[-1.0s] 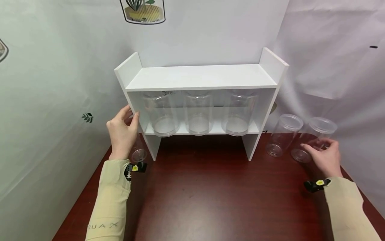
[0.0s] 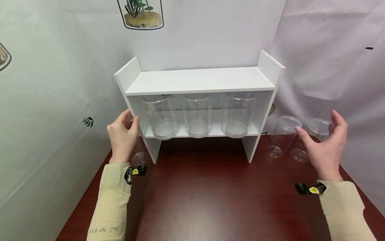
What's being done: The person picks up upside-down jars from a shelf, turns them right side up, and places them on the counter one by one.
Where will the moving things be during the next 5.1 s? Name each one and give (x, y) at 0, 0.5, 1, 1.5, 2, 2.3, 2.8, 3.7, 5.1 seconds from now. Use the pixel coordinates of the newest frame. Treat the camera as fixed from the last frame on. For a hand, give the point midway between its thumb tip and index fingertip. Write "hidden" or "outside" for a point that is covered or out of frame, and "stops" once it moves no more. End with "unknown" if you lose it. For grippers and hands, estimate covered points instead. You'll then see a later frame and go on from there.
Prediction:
clear plastic jar with lid: (238, 115) (238, 115) (238, 115) (238, 115) (238, 115) (238, 115) (238, 115) (239, 115) (242, 123)
left hand: (131, 111) (131, 111) (131, 111) (132, 110) (131, 111) (131, 111) (131, 111) (131, 111) (119, 121)
right hand: (318, 119) (293, 120) (266, 129) (251, 131) (249, 128) (247, 123) (243, 120) (241, 118) (241, 133)

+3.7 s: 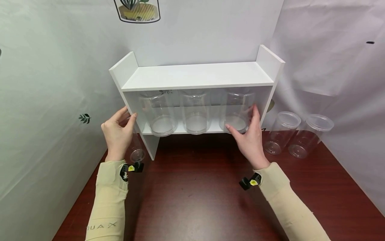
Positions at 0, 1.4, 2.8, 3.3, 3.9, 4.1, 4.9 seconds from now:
clear plastic jar with lid: (238, 111) (241, 120) (221, 143) (199, 140) (190, 143) (182, 150) (155, 155)
left hand: (128, 108) (115, 119) (202, 160) (178, 154) (163, 151) (159, 150) (145, 148)
right hand: (240, 115) (240, 130) (222, 155) (248, 141) (276, 115) (272, 113) (264, 111)

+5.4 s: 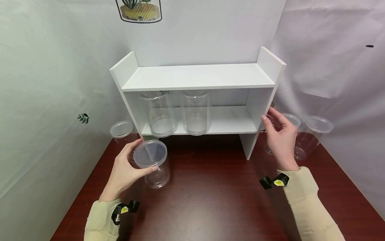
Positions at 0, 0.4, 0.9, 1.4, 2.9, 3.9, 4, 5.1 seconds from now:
clear plastic jar with lid: (196, 112) (196, 112) (196, 112) (196, 112) (202, 115) (202, 118) (202, 120) (200, 142)
left hand: (145, 155) (144, 158) (138, 147) (161, 145) (197, 115) (196, 117) (195, 120) (195, 147)

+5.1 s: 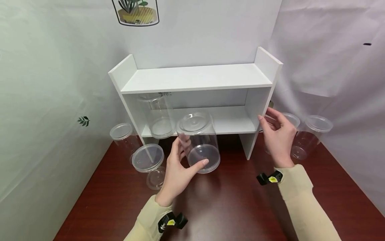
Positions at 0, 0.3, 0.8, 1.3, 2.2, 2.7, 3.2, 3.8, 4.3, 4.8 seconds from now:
clear plastic jar with lid: (199, 143) (200, 146) (202, 149) (206, 150) (209, 154) (206, 157) (209, 159) (205, 161) (191, 167) (186, 167)
left hand: (194, 148) (194, 153) (199, 156) (201, 158) (144, 132) (122, 113) (128, 108) (125, 106) stops
right hand: (262, 111) (260, 118) (225, 156) (216, 165) (222, 162) (221, 161) (221, 157) (207, 155) (186, 159) (179, 157)

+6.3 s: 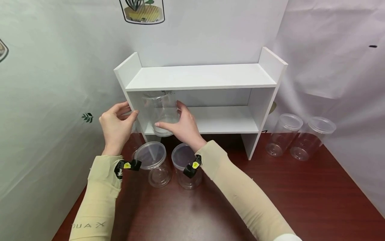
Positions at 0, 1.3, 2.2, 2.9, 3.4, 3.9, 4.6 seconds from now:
clear plastic jar with lid: (162, 114) (169, 119) (182, 124) (197, 128) (207, 133) (217, 137) (217, 141)
left hand: (129, 105) (129, 106) (129, 105) (155, 128) (192, 153) (200, 154) (197, 155)
right hand: (163, 110) (171, 117) (184, 128) (200, 137) (209, 144) (218, 146) (271, 120)

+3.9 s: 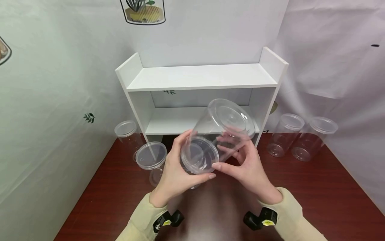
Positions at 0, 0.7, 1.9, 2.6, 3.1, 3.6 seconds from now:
clear plastic jar with lid: (217, 137) (217, 141) (227, 156) (239, 163) (236, 165) (234, 164)
left hand: (201, 154) (197, 155) (219, 157) (241, 160) (239, 160) (233, 155)
right hand: (218, 146) (271, 120) (266, 107) stops

